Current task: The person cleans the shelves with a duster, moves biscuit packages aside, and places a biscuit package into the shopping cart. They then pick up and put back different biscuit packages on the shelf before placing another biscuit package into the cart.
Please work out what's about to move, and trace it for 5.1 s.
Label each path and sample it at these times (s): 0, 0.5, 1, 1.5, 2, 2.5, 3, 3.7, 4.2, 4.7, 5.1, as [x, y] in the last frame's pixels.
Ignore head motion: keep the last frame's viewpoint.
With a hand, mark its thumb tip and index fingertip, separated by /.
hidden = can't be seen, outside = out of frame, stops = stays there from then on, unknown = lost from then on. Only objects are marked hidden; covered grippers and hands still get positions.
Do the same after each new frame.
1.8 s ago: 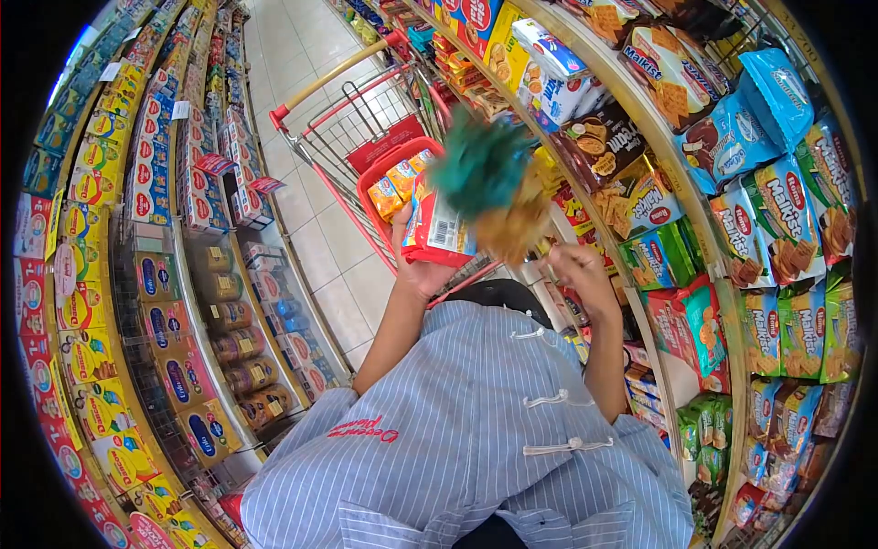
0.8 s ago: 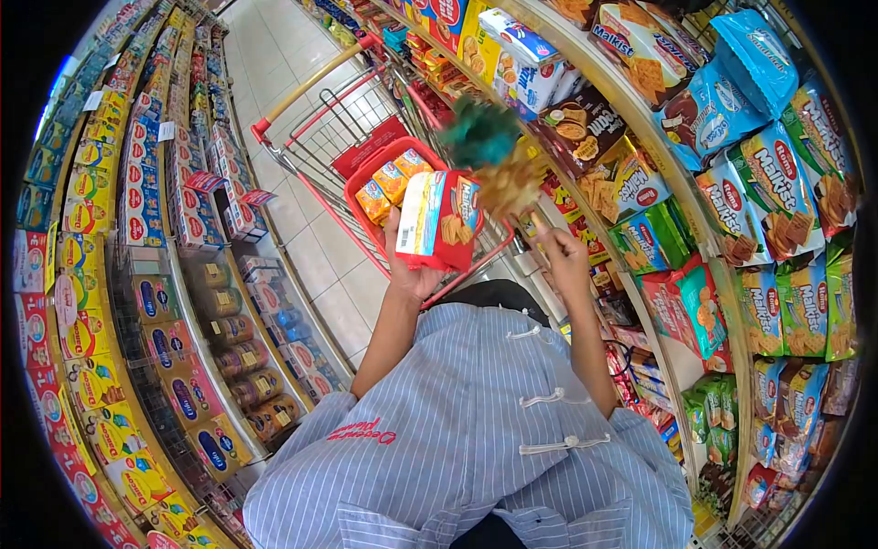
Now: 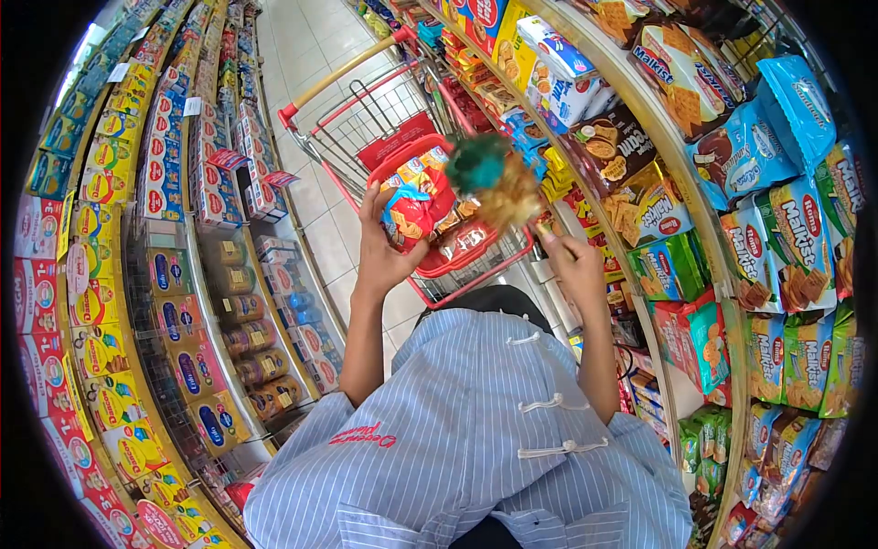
green and tan feather duster: [495, 183] [489, 178] [457, 236] [461, 230] [469, 221] [457, 225] stops
red Malkist biscuit pack: [417, 210] [423, 211] [400, 206] [390, 216] [371, 270] [441, 290] [479, 359] [637, 457] [709, 531] [760, 516] [761, 514]
left hand: [425, 239]/[375, 181] [424, 236]/[391, 192] [394, 215]/[395, 213] [377, 223]/[395, 213] [347, 274]/[367, 275] [416, 289]/[453, 304] [448, 374]/[444, 326] [614, 496]/[630, 453] outside/[721, 535] [741, 539]/[764, 519] [733, 536]/[754, 521]
right hand: [547, 245]/[550, 254] [554, 238]/[556, 241] [534, 275]/[536, 268] [520, 272]/[524, 269] [493, 275]/[502, 254] [448, 326]/[468, 262] [496, 377]/[517, 346] [624, 510]/[665, 485] outside outside/[755, 545] outside/[747, 541]

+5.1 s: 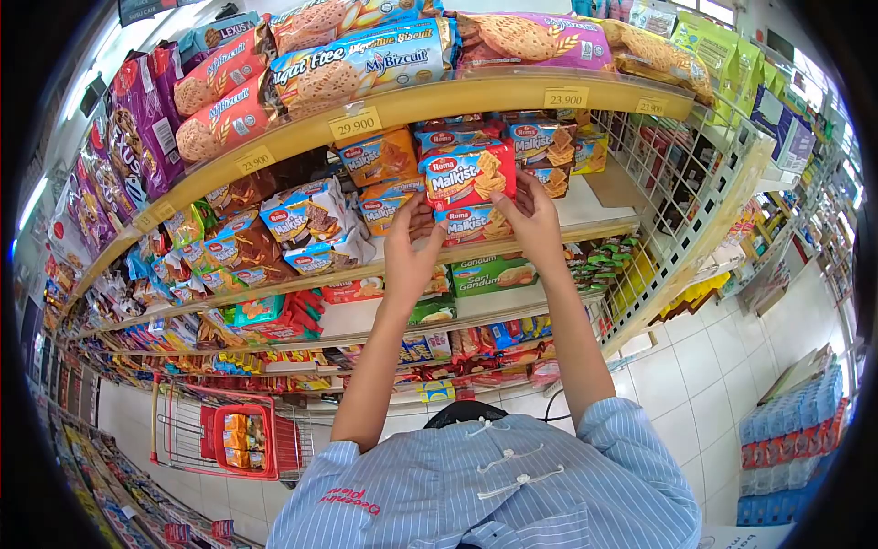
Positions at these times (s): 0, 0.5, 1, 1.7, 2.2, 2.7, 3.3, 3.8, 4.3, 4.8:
red Malkist biscuit pack: [468, 174] [469, 174] [481, 191] [481, 191] hidden hidden hidden hidden hidden hidden
left hand: [445, 224]/[424, 196] [444, 228]/[422, 192] [400, 352]/[394, 335] [304, 473]/[300, 471] [257, 482]/[258, 488] [253, 472]/[255, 477] stops
right hand: [495, 196]/[509, 172] [492, 198]/[508, 176] [507, 239]/[513, 229] [282, 406]/[283, 403] [256, 445]/[262, 436] [262, 419]/[267, 415] [259, 419]/[259, 415] stops

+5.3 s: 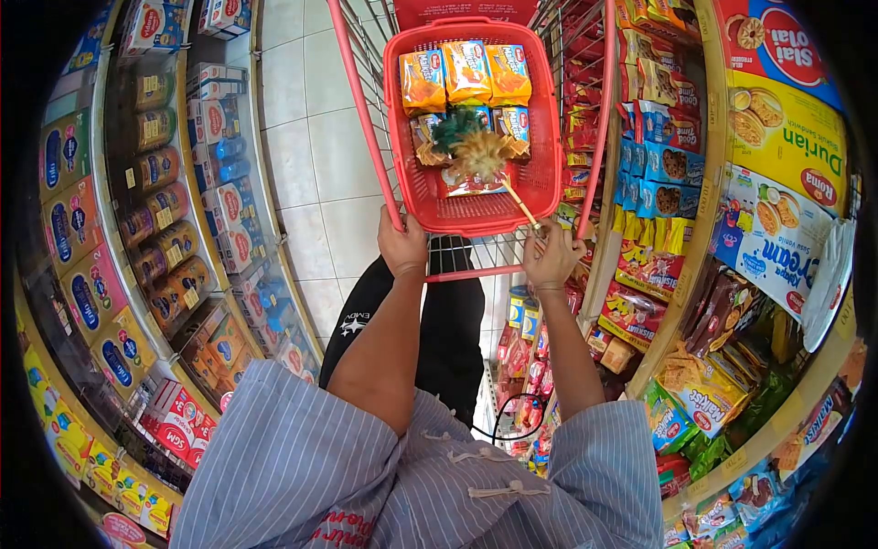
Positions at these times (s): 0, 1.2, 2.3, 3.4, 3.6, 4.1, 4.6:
green and tan feather duster: [473, 145] [478, 139] [469, 140] [440, 64] [442, 59] [469, 59] [507, 70]
right hand: [533, 232]/[543, 223] [530, 231]/[537, 235] [521, 231]/[533, 233] [429, 107]/[442, 115] [436, 108]/[445, 112] [436, 116]/[445, 115] [444, 96]/[443, 103]

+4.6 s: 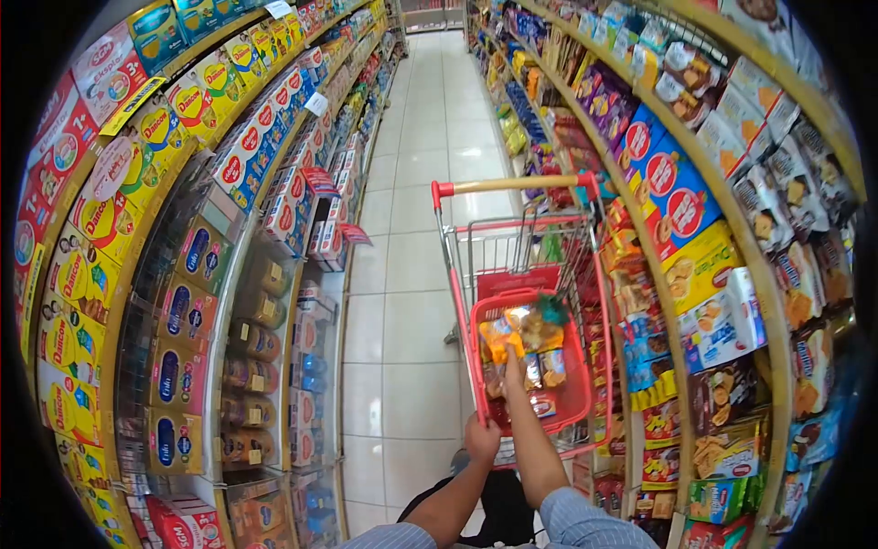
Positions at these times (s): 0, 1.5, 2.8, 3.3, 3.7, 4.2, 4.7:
green and tan feather duster: [543, 324] [431, 539] outside outside outside outside outside
orange Malkist biscuit pack: [501, 338] [458, 521] outside outside outside outside outside
left hand: [489, 421]/[486, 415] [439, 546]/[429, 506] outside outside outside outside outside
right hand: [509, 343]/[507, 349] outside outside outside outside outside outside

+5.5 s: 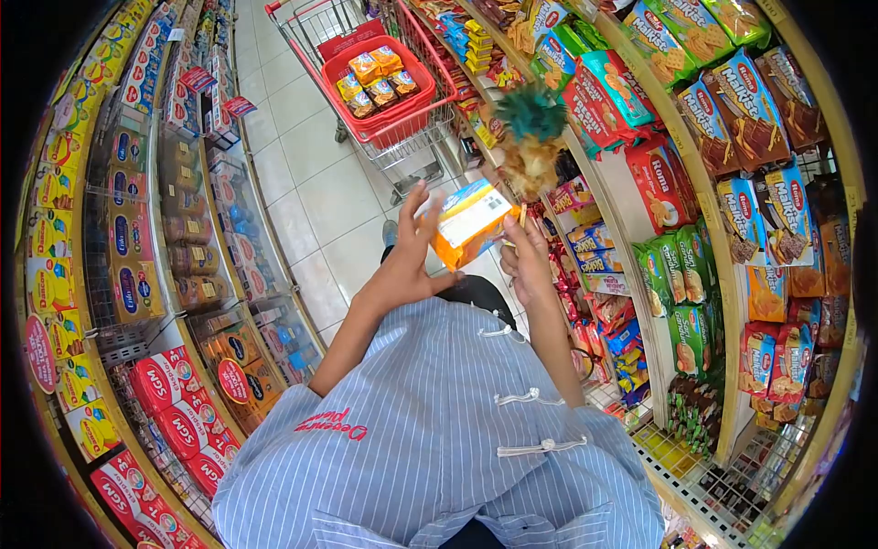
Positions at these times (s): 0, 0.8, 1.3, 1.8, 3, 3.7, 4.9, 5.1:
green and tan feather duster: [531, 143] [450, 218] [517, 156] [505, 139] [498, 182] [557, 154] [493, 150] [512, 140]
orange Malkist biscuit pack: [472, 224] [449, 174] [447, 198] [458, 213] [444, 215] [480, 227] [460, 236] [459, 229]
left hand: [452, 269]/[458, 204] [433, 230]/[412, 184] [444, 238]/[416, 185] [462, 254]/[428, 197] [444, 245]/[420, 198] [482, 275]/[437, 195] [450, 272]/[428, 204] [453, 264]/[406, 192]
right hand: [509, 218]/[502, 215] [513, 255]/[510, 245] [535, 223]/[527, 220] [509, 219]/[502, 211] [519, 248]/[518, 234] [522, 224]/[514, 222] [507, 223]/[492, 225] [490, 226]/[489, 217]

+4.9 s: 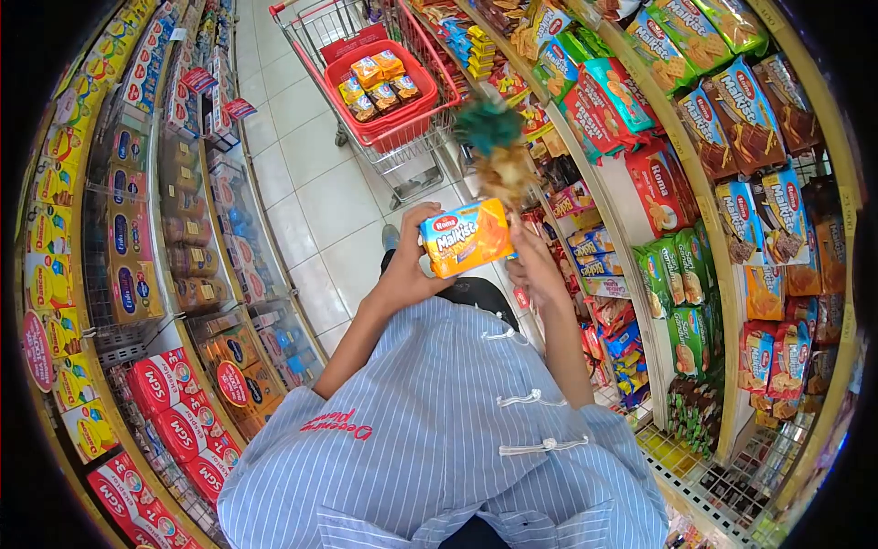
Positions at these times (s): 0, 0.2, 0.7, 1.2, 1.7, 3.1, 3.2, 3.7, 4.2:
green and tan feather duster: [499, 154] [517, 144] [391, 208] [420, 166] [395, 98] [322, 111] [370, 116] [357, 56] [330, 106]
orange Malkist biscuit pack: [466, 237] [465, 231] [419, 213] [384, 194] [346, 134] [295, 133] [299, 127] [277, 114] [268, 116]
left hand: [457, 273]/[436, 206] [460, 265]/[412, 194] [415, 241]/[395, 207] [380, 222]/[364, 180] [337, 169]/[343, 127] [291, 159]/[287, 121] [292, 151]/[280, 118] [258, 120]/[268, 119] [240, 122]/[266, 110]
right hand: [512, 226]/[497, 227] [496, 228]/[495, 220] [461, 243]/[461, 238] [457, 214]/[459, 217] [434, 135]/[437, 140] [372, 108]/[380, 117] [396, 114]/[407, 122] [385, 99]/[386, 104] [388, 98]/[392, 106]

